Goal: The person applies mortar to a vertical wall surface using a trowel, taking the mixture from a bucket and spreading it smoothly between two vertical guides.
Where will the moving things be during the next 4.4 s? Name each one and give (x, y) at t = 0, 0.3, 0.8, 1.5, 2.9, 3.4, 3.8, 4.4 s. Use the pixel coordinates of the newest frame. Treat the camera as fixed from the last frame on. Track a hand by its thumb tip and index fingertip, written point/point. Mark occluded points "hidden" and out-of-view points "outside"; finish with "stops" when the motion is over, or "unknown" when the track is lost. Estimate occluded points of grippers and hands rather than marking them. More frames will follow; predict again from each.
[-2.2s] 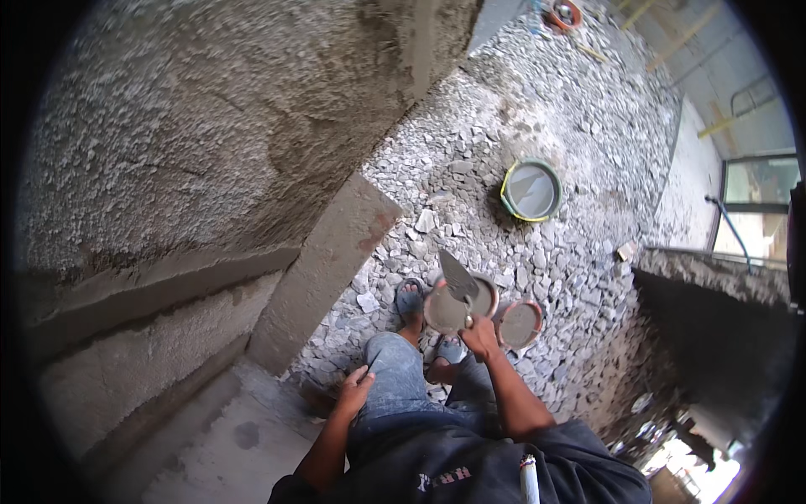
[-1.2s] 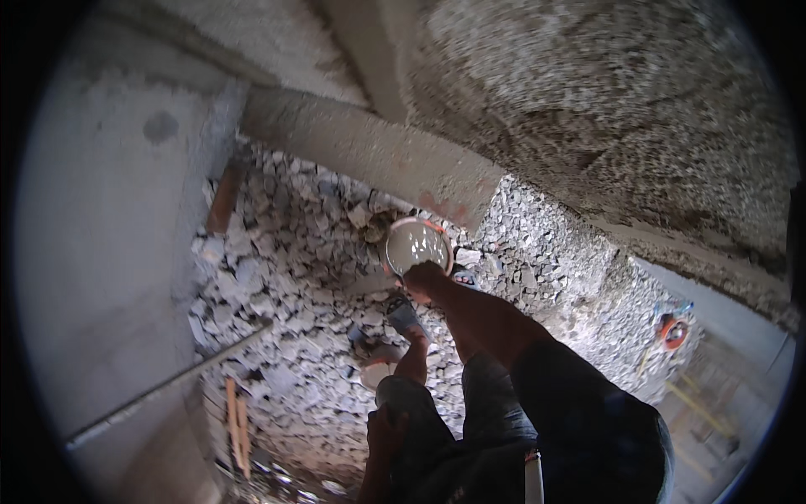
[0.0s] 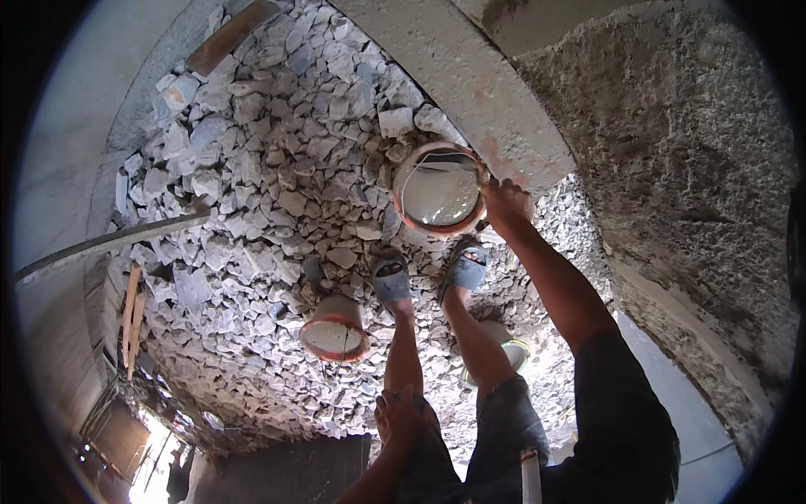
steel trowel with wooden handle: (476, 180) (469, 203) (477, 216) stops
green water bucket with yellow handle: (501, 353) (501, 353) (501, 353) (501, 353) (452, 330) (418, 298) stops
left hand: (426, 410)/(408, 389) (421, 398)/(404, 381) (418, 390)/(402, 373) (385, 403)/(377, 376) (407, 427)/(390, 406) (433, 396)/(412, 377) (438, 345)/(432, 330) (401, 300)/(397, 292)
right hand: (491, 201)/(495, 194) (485, 224)/(488, 215) (502, 277)/(517, 265) (493, 380)/(506, 377) (475, 368)/(482, 362) (431, 323)/(437, 316) (452, 315)/(453, 310) (412, 264)/(411, 266)

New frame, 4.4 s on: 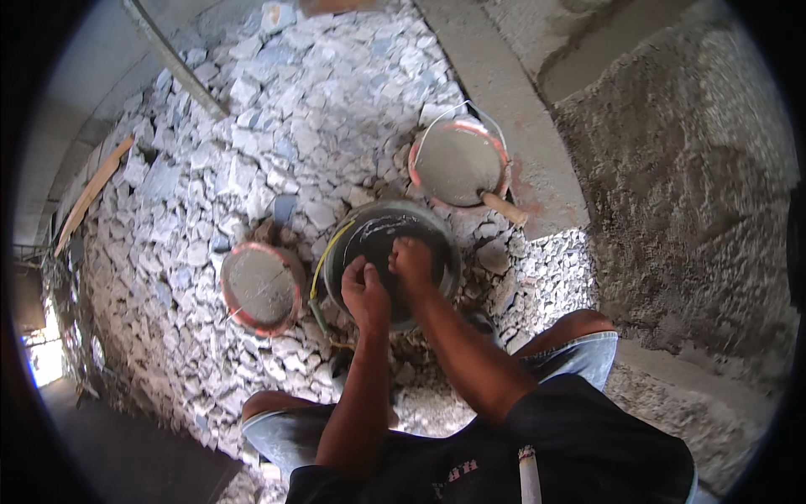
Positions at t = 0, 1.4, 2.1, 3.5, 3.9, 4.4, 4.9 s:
steel trowel with wooden handle: (491, 200) hidden (488, 172) (494, 161) (474, 203) (486, 187) (479, 204)
left hand: (363, 267)/(361, 259) (376, 214)/(381, 212) (407, 165)/(396, 156) (417, 180)/(412, 175) (413, 178)/(406, 180) (411, 185)/(406, 183) (418, 182)/(413, 178)
right hand: (391, 240)/(389, 244) (414, 192)/(414, 200) (474, 195)/(484, 191) (511, 172)/(517, 170) (470, 205)/(485, 225) (504, 196)/(513, 199) (488, 208)/(499, 216)

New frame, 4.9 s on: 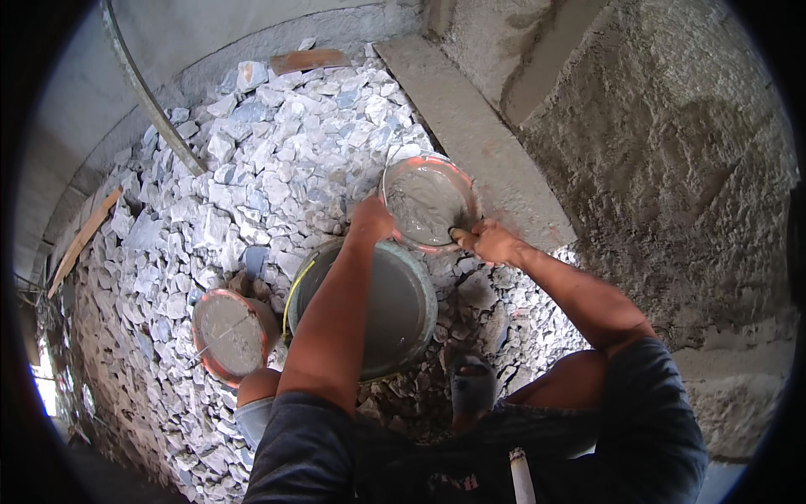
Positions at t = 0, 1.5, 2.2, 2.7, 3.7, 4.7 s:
steel trowel with wooden handle: (455, 233) (463, 218) (456, 232) (446, 178) (467, 216) (466, 213)
orange mortar bucket: (429, 203) (422, 206) (422, 205) (412, 204) (430, 207) (426, 205)
left hand: (389, 219)/(384, 216) (381, 225)/(375, 221) (382, 223)/(378, 217) (375, 230)/(367, 223) (387, 222)/(380, 217) (386, 219)/(375, 216)
right hand: (465, 236)/(478, 245) (487, 233)/(491, 226) (465, 241)/(476, 239) (486, 196)/(487, 193) (480, 228)/(491, 225) (487, 224)/(492, 215)

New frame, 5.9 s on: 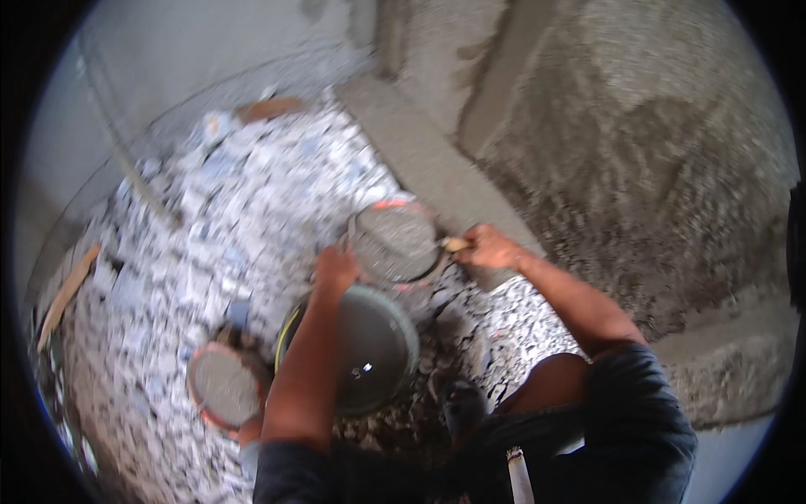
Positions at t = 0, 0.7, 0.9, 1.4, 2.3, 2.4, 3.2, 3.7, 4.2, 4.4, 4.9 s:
steel trowel with wooden handle: (426, 242) (510, 119) (700, 150) (441, 218) (425, 251) (426, 249) (630, 55) (465, 229) (423, 266) (415, 259) (424, 209)
left hand: (348, 257)/(339, 258) (278, 294)/(274, 285) (285, 298)/(278, 285) (291, 330)/(275, 302) (273, 330)/(257, 310) (275, 330)/(260, 309) (272, 329)/(256, 313) (296, 328)/(279, 306) (280, 341)/(260, 317) (283, 336)/(264, 313) (278, 334)/(259, 312)
right hand: (456, 258)/(464, 250) (573, 179)/(566, 175) (697, 193)/(692, 193) (488, 235)/(486, 227) (458, 275)/(462, 267) (463, 276)/(468, 266) (650, 97)/(647, 103) (515, 251)/(517, 244) (439, 272)/(447, 265) (449, 275)/(454, 268) (487, 237)/(489, 226)

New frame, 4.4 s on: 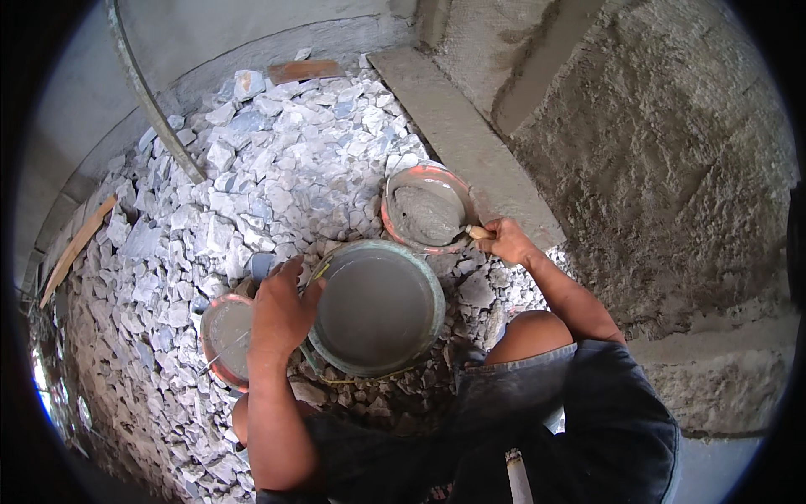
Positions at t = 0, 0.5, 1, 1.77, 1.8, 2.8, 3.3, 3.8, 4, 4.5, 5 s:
steel trowel with wooden handle: (447, 224) (473, 172) (720, 56) (619, 66) (622, 60) (691, 25) (610, 50) (629, 27) (621, 11) (459, 170) (454, 227)
left hand: (317, 284)/(299, 259) (309, 282)/(292, 258) (302, 285)/(286, 267) (312, 288)/(293, 265) (311, 289)/(292, 265) (311, 285)/(291, 262) (315, 294)/(293, 271) (318, 297)/(298, 271) (311, 299)/(291, 274) (324, 300)/(304, 275) (324, 304)/(302, 276)
right hand: (479, 244)/(483, 238) (529, 207)/(530, 198) (727, 100)/(722, 102) (640, 85)/(650, 98) (643, 80)/(653, 94) (700, 59)/(698, 70) (627, 75)/(628, 74) (647, 53)/(647, 54) (648, 55)/(654, 58) (499, 182)/(497, 178) (482, 236)/(482, 228)

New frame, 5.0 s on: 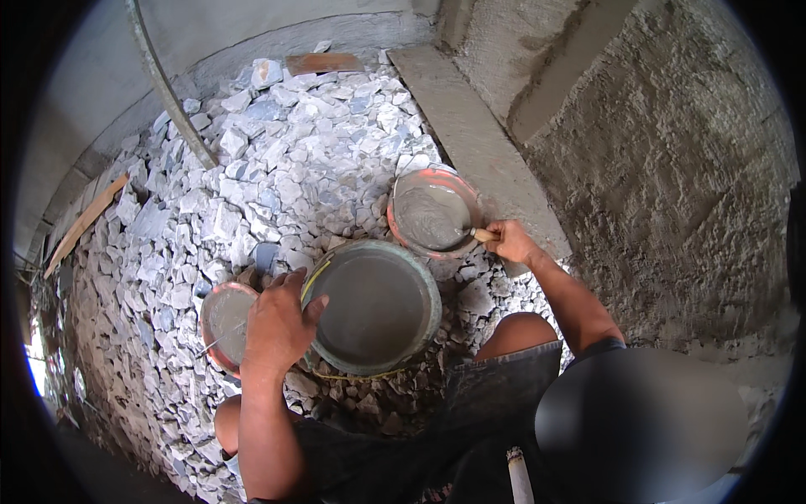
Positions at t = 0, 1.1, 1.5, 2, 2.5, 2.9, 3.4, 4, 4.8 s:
steel trowel with wooden handle: (458, 233) (615, 100) (664, 281) (478, 197) (451, 233) (459, 203) (664, 53) (539, 281) (473, 192)
left hand: (321, 302)/(302, 273) (317, 289)/(301, 266) (330, 284)/(318, 261) (315, 315)/(295, 284) (324, 310)/(304, 280) (318, 304)/(301, 276) (301, 299)/(283, 277) (366, 250)/(354, 233) (405, 216)/(401, 209)
right hand: (486, 245)/(486, 237) (653, 168)/(647, 155) (671, 333)/(673, 330) (505, 222)/(505, 216) (479, 250)/(486, 243) (511, 228)/(514, 217) (690, 124)/(688, 122) (561, 317)/(568, 326) (505, 215)/(507, 214)

